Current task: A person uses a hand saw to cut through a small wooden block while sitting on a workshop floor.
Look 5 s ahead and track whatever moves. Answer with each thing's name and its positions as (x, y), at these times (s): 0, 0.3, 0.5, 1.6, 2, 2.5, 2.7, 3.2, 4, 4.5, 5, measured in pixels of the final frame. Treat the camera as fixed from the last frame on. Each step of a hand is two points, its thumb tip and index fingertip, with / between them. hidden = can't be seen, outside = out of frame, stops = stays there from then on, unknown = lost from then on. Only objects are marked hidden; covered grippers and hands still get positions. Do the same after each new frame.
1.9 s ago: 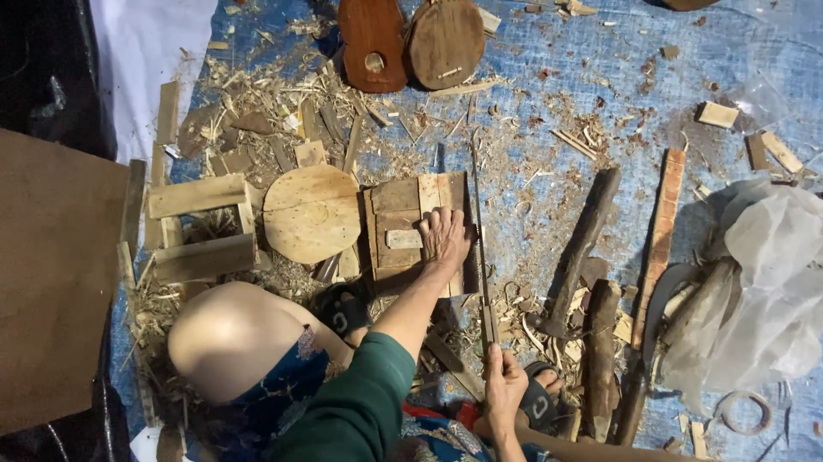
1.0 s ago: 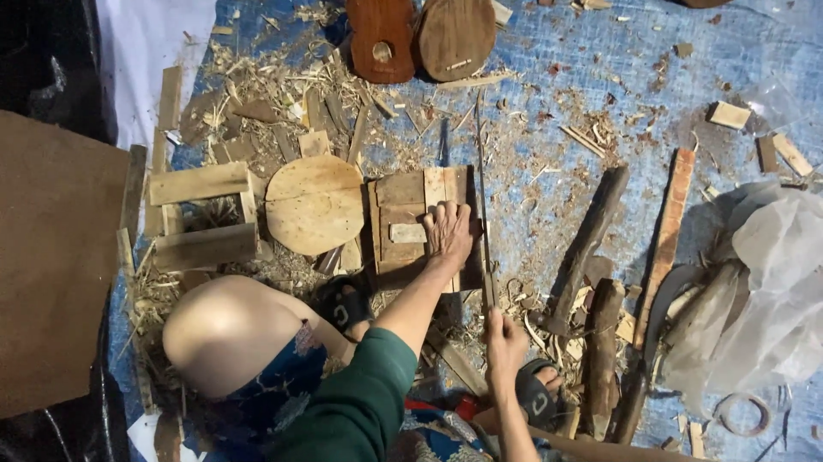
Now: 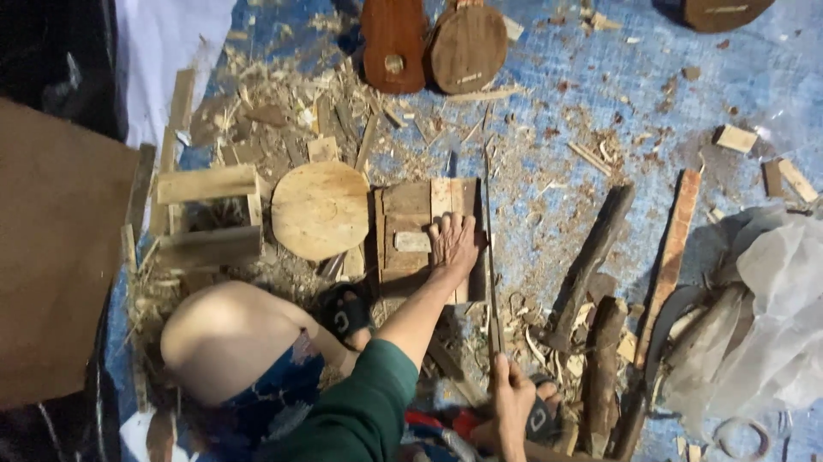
hand saw with wooden handle: (491, 275) (491, 268) (488, 260) (488, 261) (488, 270) (486, 254) (487, 280) (489, 283) (491, 266) (490, 241) (492, 271)
right hand: (502, 357)/(489, 368) (500, 347)/(487, 362) (497, 336)/(486, 359) (498, 340)/(488, 363) (496, 349)/(484, 367) (499, 327)/(485, 348) (496, 364)/(483, 381) (498, 368)/(484, 384) (498, 348)/(485, 368) (499, 324)/(489, 347) (502, 347)/(489, 367)

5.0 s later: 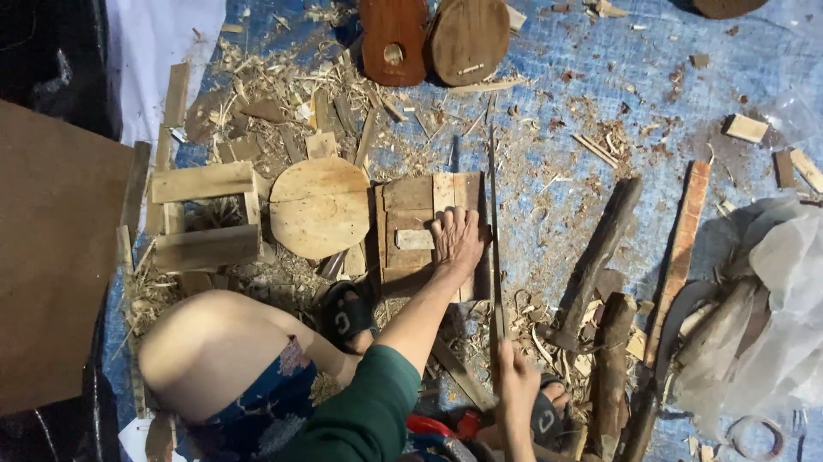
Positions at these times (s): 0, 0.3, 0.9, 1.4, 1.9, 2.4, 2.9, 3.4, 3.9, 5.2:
hand saw with wooden handle: (496, 262) (497, 234) (499, 267) (498, 235) (497, 249) (498, 267) (495, 244) (493, 230) (499, 263) (500, 263)
right hand: (506, 338)/(494, 358) (505, 314)/(496, 337) (511, 345)/(499, 366) (510, 317)/(499, 344) (509, 327)/(498, 355) (510, 353)/(498, 375) (506, 328)/(496, 351) (507, 311)/(496, 332) (512, 337)/(508, 359) (514, 343)/(504, 366)

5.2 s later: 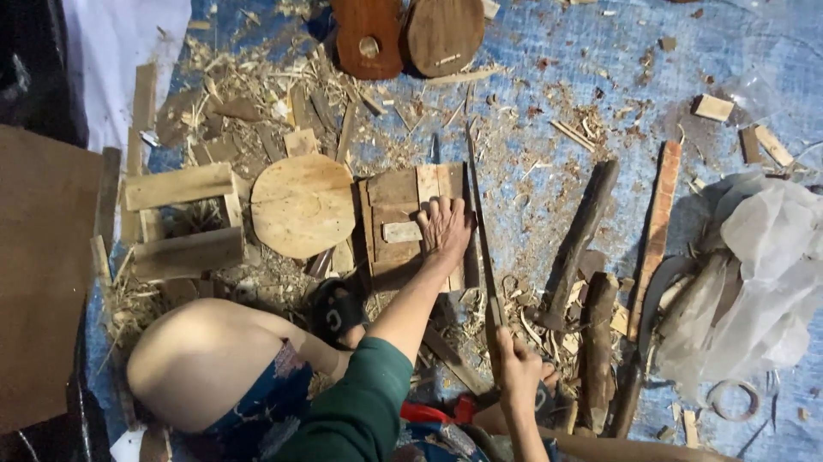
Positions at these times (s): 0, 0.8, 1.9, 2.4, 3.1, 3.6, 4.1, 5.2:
hand saw with wooden handle: (485, 250) (485, 248) (480, 263) (484, 245) (524, 250) (501, 253) (485, 252) (483, 239)
small flat pale wooden block: (424, 228) (425, 226) (421, 226) (419, 227) (440, 221) (428, 227) stops
left hand: (457, 225)/(457, 209) (455, 223)/(458, 207) (458, 219)/(462, 203) (460, 208)/(457, 204) (459, 232)/(457, 210) (461, 211)/(456, 211) stops
right hand: (502, 327)/(494, 350) (501, 327)/(492, 348) (482, 347)/(480, 347) (497, 335)/(484, 353) (530, 339)/(515, 355) (514, 341)/(499, 351) (501, 332)/(489, 346) (499, 316)/(487, 339)

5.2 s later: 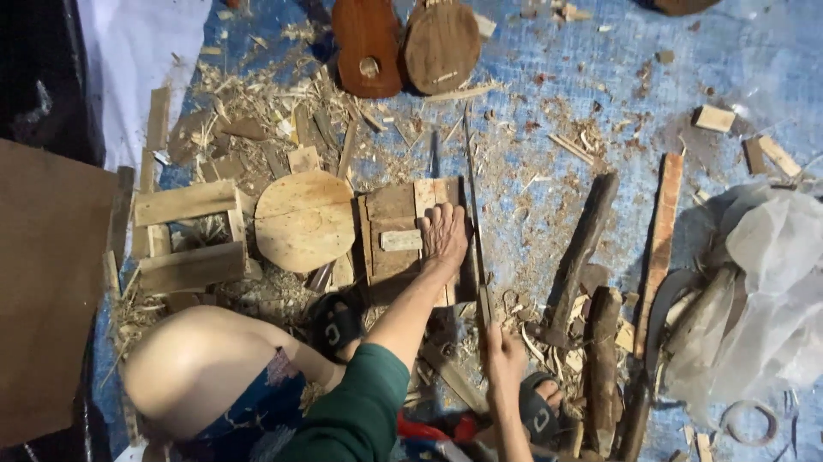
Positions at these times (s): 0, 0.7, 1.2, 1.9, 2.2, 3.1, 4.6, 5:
hand saw with wooden handle: (478, 246) (482, 257) (478, 238) (480, 229) (483, 241) (479, 224) (494, 264) (487, 251)
small flat pale wooden block: (423, 237) (425, 235) (425, 236) (425, 234) (425, 234) (425, 235) (435, 222) (436, 218)
left hand: (458, 221)/(457, 215) (454, 220)/(460, 213) (457, 219)/(460, 214) (460, 218)/(463, 212) (458, 220)/(462, 213) (465, 219)/(463, 218) (450, 229)/(445, 202) (444, 233)/(429, 208)
right hand: (495, 324)/(483, 346) (496, 336)/(482, 355) (490, 320)/(480, 343) (493, 309)/(482, 330) (496, 322)/(489, 347) (492, 305)/(487, 334) (506, 332)/(496, 353) (494, 309)/(486, 331)

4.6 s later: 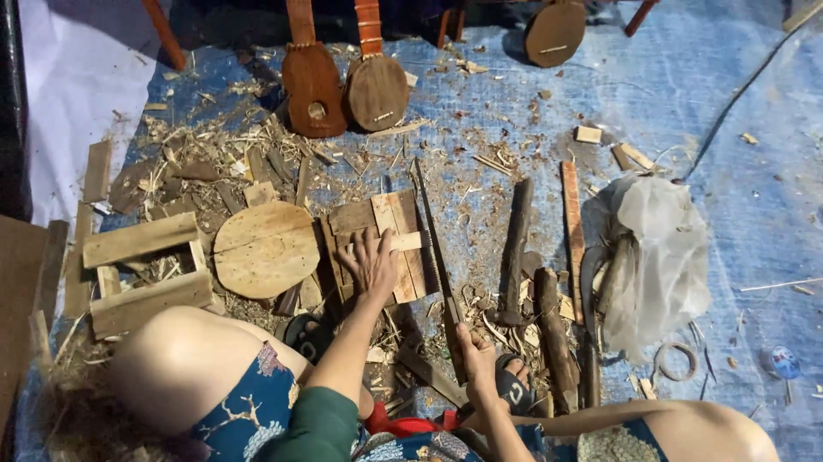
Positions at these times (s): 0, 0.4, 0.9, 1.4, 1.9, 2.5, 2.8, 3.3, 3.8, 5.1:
left hand: (399, 250)/(391, 226) (394, 254)/(378, 233) (392, 254)/(376, 233) (396, 258)/(378, 236) (402, 262)/(382, 240) (404, 251)/(385, 230) (420, 230)/(411, 231) (409, 237)/(413, 226) stops
right hand: (462, 325)/(457, 347) (448, 310)/(445, 332) (484, 315)/(476, 330) (625, 220)/(598, 241) (533, 294)/(521, 298) (470, 338)/(466, 352) (467, 341)/(459, 354) (468, 341)/(462, 360) (465, 336)/(454, 353) (464, 345)/(455, 364)

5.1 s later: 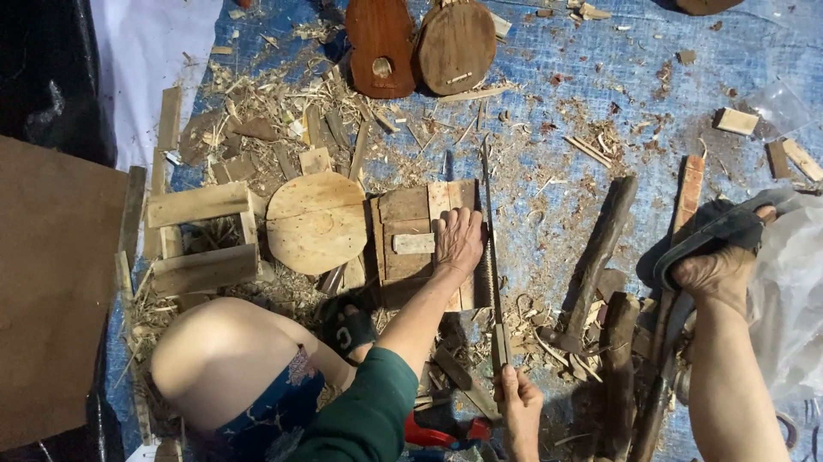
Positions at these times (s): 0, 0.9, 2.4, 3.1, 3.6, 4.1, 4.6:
hand saw with wooden handle: (495, 280) (494, 273) (479, 239) (477, 234) (488, 235) (499, 261) (501, 262)
right hand: (508, 369)/(494, 385) (507, 349)/(496, 372) (368, 436)/(353, 409) (478, 324)/(510, 291) (518, 340)/(528, 344) (511, 351)/(504, 365) (514, 353)/(504, 358)

